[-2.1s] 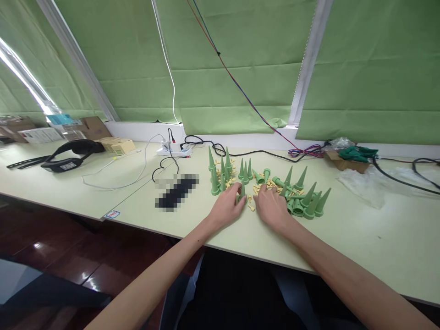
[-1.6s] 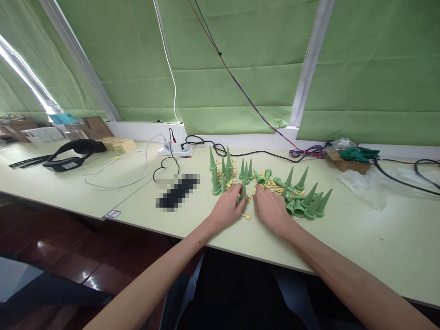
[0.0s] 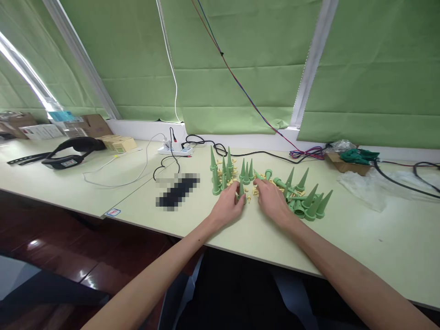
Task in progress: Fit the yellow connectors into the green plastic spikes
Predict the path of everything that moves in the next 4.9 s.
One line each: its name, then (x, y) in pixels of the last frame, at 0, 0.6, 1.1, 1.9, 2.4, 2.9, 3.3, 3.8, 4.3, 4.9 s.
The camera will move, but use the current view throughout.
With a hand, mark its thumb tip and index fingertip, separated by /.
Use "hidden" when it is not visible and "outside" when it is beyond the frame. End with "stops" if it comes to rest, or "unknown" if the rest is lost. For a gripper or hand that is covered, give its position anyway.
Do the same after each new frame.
right hand: (262, 189)/(254, 186) (262, 194)/(256, 194) (259, 193)/(253, 183) (252, 194)/(246, 187) (251, 192)/(247, 188) (249, 187)/(244, 186) (251, 190)/(241, 184) (243, 198)/(232, 185) (246, 195)/(237, 191) (247, 194)/(241, 194)

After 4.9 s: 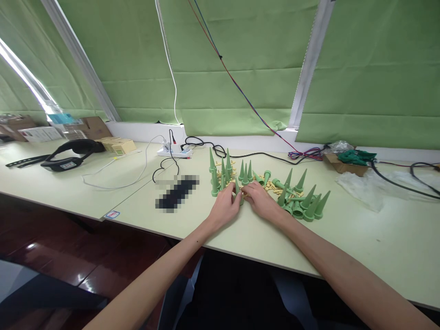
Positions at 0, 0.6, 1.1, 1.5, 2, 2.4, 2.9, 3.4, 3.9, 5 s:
left hand: (242, 192)/(237, 197) (241, 194)/(239, 197) (242, 192)/(241, 194) (241, 192)/(243, 197) (241, 192)/(239, 187) (244, 196)/(241, 195) (242, 191)/(237, 198) (241, 190)/(238, 194) (239, 188)/(234, 195) (240, 189)/(237, 192)
right hand: (246, 195)/(240, 195) (249, 189)/(243, 188) (251, 183)/(247, 187) (249, 183)/(247, 190) (251, 183)/(251, 191) (251, 183)/(252, 191) (247, 185)/(249, 195) (244, 189)/(245, 196) stops

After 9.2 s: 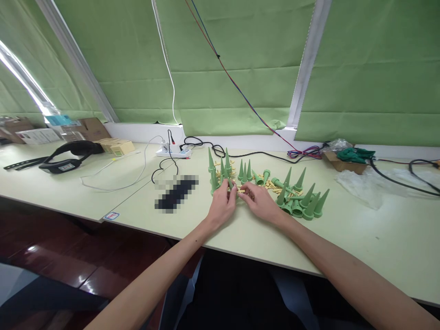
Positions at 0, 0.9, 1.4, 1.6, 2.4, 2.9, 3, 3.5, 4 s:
green plastic spike: (232, 188) (237, 193) (239, 185) (240, 184) (244, 192) (243, 187) (243, 186) (243, 186) (240, 191)
yellow connector: (240, 191) (240, 190) (245, 184) (245, 185) (247, 184) (249, 184) (248, 184) (248, 185) (245, 186)
left hand: (237, 187)/(236, 191) (236, 185)/(238, 193) (233, 184)/(237, 195) (235, 185)/(240, 203) (242, 189)/(238, 201) (247, 196)/(243, 198) (247, 197)/(242, 199) (244, 193)/(240, 196) (235, 184)/(234, 203)
right hand: (240, 193)/(240, 195) (241, 190)/(249, 201) (247, 181)/(249, 193) (247, 182)/(248, 193) (249, 181)/(252, 192) (249, 179)/(255, 193) (249, 179)/(255, 194) (249, 180)/(255, 194) (246, 184)/(252, 196)

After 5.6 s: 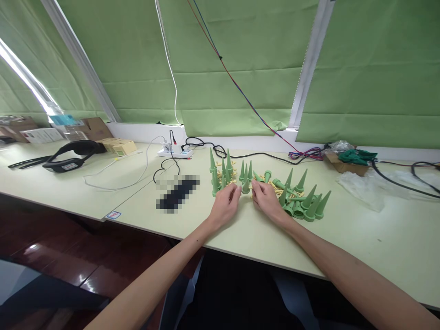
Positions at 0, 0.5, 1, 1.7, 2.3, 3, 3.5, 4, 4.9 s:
green plastic spike: (245, 185) (243, 190) (244, 196) (246, 191) (244, 188) (243, 189) (243, 184) (245, 189) (245, 195)
left hand: (241, 188)/(240, 198) (239, 186)/(241, 208) (245, 190)/(238, 206) (249, 198)/(241, 202) (245, 194)/(240, 194) (241, 188)/(237, 202) (246, 194)/(244, 193) (247, 197)/(245, 194) (244, 190)/(236, 204)

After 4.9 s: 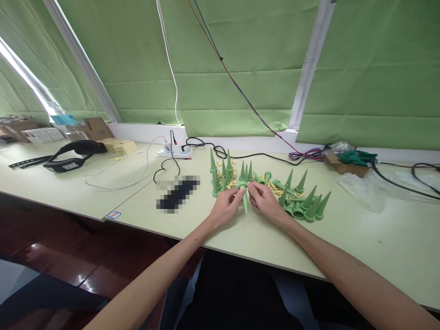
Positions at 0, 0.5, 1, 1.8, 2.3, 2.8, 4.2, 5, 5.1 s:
left hand: (244, 191)/(236, 205) (247, 195)/(240, 204) (248, 197)/(245, 202) (235, 185)/(236, 201) (240, 189)/(237, 204) (246, 195)/(248, 192) (243, 189)/(239, 205) (247, 197)/(246, 192) (247, 197)/(247, 189)

